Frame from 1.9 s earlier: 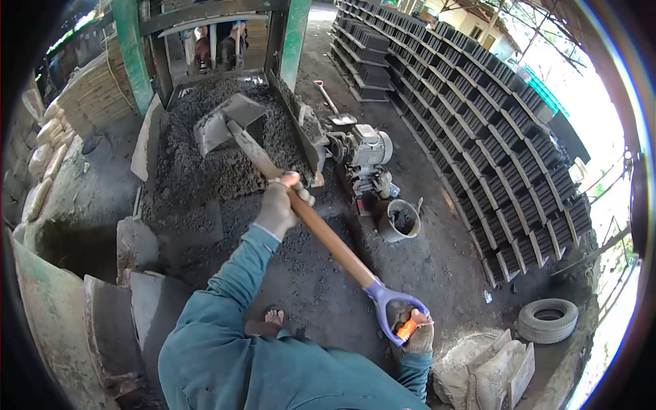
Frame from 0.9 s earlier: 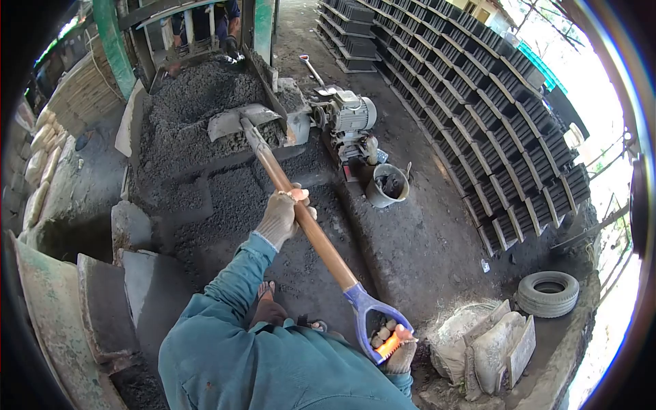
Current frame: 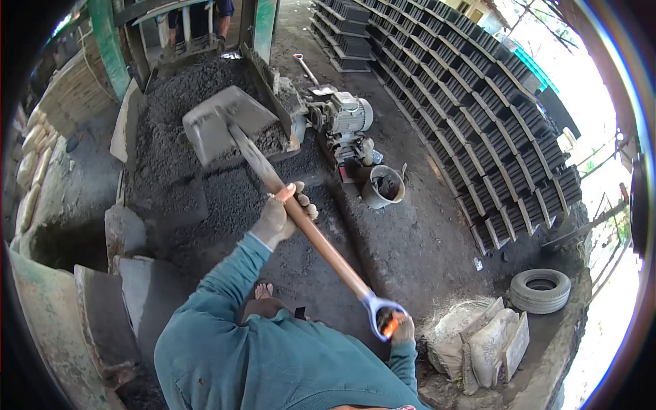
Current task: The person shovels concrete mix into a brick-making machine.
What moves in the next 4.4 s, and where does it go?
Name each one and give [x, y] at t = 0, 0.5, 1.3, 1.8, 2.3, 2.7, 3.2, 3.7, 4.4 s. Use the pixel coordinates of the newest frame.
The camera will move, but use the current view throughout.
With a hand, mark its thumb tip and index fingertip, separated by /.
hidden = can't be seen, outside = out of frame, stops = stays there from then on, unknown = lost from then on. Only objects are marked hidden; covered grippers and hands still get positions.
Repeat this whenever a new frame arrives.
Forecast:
wooden shovel with blue and orange D-grip: [292, 208] [321, 258] [304, 170] [219, 146] [230, 129] [257, 186] [299, 332] [319, 375] [342, 393]
left hand: [293, 185]/[300, 188] [331, 240]/[331, 241] [273, 136]/[308, 150] [205, 154]/[266, 135] [200, 113]/[214, 114] [237, 155]/[245, 159] [265, 365]/[274, 360] [312, 394]/[313, 388] [415, 401]/[408, 397]
right hand: [394, 312]/[390, 313] [430, 363]/[427, 365] [526, 268]/[524, 259] unknown

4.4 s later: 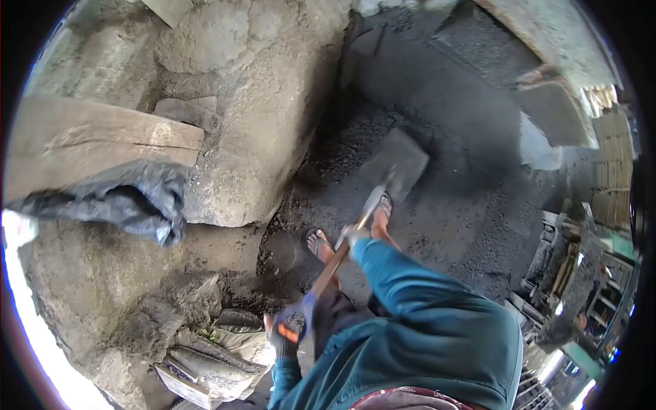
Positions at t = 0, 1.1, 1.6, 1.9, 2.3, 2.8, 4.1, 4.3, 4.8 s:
wooden shovel with blue and orange D-grip: [343, 249] [365, 218] [582, 255] [603, 278] [434, 206] [320, 229] [613, 261] [602, 292] [542, 266]
left hand: [271, 323]/[285, 320] [274, 254]/[286, 267] [552, 244]/[542, 238] [562, 290]/[560, 280] [313, 232]/[324, 249] [251, 300]/[260, 298] [610, 251]/[605, 239] [581, 300]/[590, 291] [452, 272]/[449, 257]
right hand: [344, 230]/[345, 230] [372, 197]/[374, 198] [587, 248]/[586, 248] [607, 270]/[606, 259] [444, 189]/[445, 188] [316, 224]/[317, 225] [611, 254]/[610, 255] [600, 281]/[600, 278] [554, 260]/[549, 257]

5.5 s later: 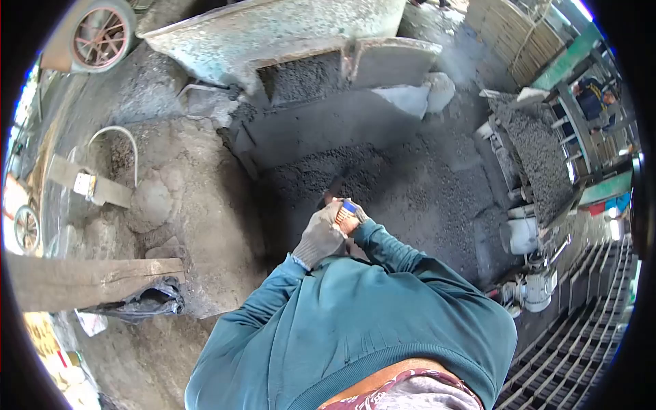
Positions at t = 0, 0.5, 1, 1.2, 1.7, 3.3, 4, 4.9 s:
wooden shovel with blue and orange D-grip: [339, 209] [336, 177] [320, 186] [313, 185] [314, 184] [491, 232] [493, 175] [477, 173]
left hand: [352, 222]/[346, 209] [332, 173]/[334, 171] [115, 175]/[108, 178] [89, 184]/[80, 185] [89, 181]/[83, 176] [472, 217]/[468, 227] [496, 165]/[494, 166] [484, 154]/[481, 154]
right hand: [340, 205]/[331, 203] [344, 176]/[343, 160] [349, 162]/[348, 154] [340, 155]/[340, 147] [338, 155]/[339, 147] [521, 276]/[530, 264] [498, 202]/[502, 202] [492, 183]/[489, 182]

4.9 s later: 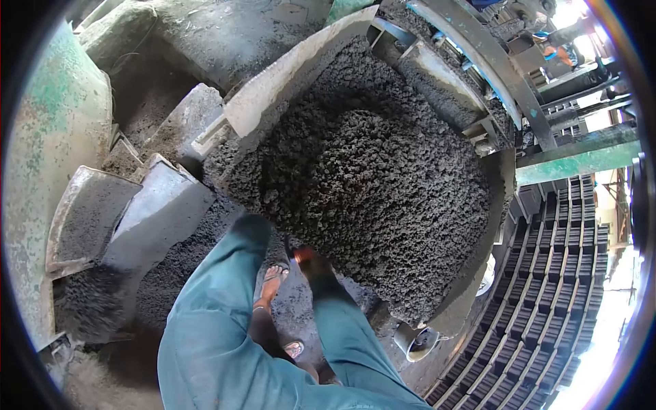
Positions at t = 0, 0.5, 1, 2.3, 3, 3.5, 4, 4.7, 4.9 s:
wooden shovel with blue and orange D-grip: [289, 246] [311, 277] [272, 232] [333, 383] [357, 362] [426, 345] [343, 399] [422, 349] [427, 396]
left hand: [292, 194]/[290, 194] [324, 286]/[323, 289] [283, 247]/[281, 239] outside [371, 356]/[384, 376] [459, 257]/[448, 273] outside [459, 293]/[453, 294] [471, 317]/[462, 320]
right hand: [318, 252]/[312, 250] [371, 356]/[368, 356] [332, 287]/[329, 291] outside outside outside outside outside outside

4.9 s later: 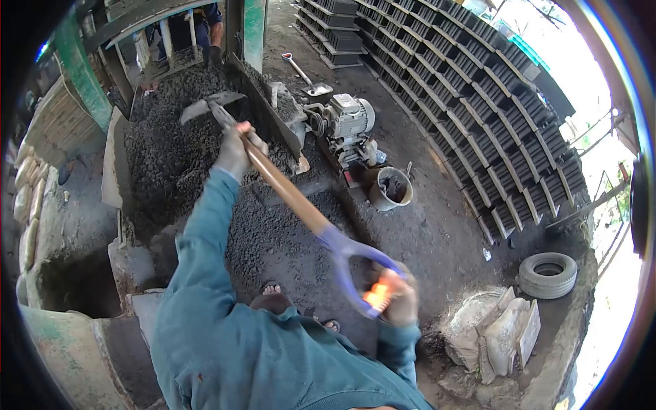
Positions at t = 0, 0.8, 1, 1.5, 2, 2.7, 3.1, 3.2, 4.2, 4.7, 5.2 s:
wooden shovel with blue and orange D-grip: [266, 169] [303, 233] [325, 211] [249, 278] [225, 165] [329, 314] [324, 261] [322, 245] [314, 233] [333, 266] [346, 301]
left hand: [249, 125]/[250, 132] [284, 187]/[289, 196] [293, 172]/[326, 183] [225, 233]/[302, 207] [198, 140]/[211, 142] [308, 292]/[307, 295] [327, 264]/[325, 267] [324, 252]/[322, 254] [315, 238]/[314, 242] [338, 274]/[337, 276] [356, 311]/[354, 310]
right hand: [391, 271]/[382, 268] [413, 338]/[416, 333] [526, 300]/[529, 290] unknown

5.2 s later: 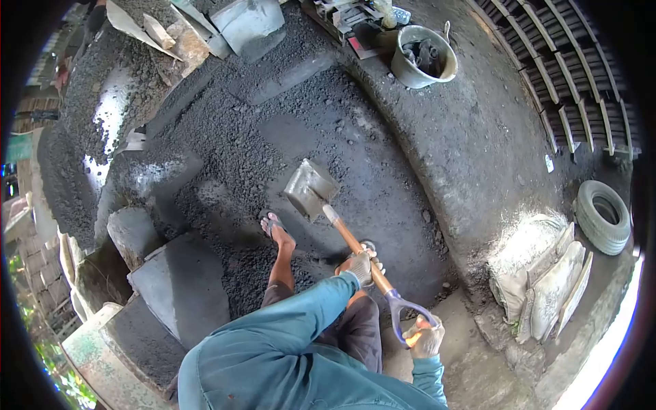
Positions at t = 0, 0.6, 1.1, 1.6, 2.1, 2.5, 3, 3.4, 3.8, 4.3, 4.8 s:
wooden shovel with blue and orange D-grip: [356, 246] [275, 174] [316, 225] [371, 309] [365, 290] [337, 251] [241, 152] [271, 181] [332, 242] [350, 301] [332, 308]
left hand: [374, 253]/[372, 253] [282, 190]/[286, 200] [321, 215]/[318, 216] [380, 300]/[376, 298] [387, 298]/[383, 297] [350, 245]/[352, 250] [255, 160]/[269, 176] [279, 199]/[287, 211] [335, 230]/[335, 231] [361, 303]/[363, 307] [335, 293]/[341, 300]
right hand: [422, 320]/[421, 323] [315, 220]/[318, 218] [370, 295]/[373, 295] [418, 350]/[419, 347] [446, 365]/[448, 362] [393, 321]/[396, 320] [263, 181]/[265, 179] [313, 234]/[314, 229] [392, 312]/[393, 313] [440, 344]/[438, 340] [449, 347]/[451, 344]

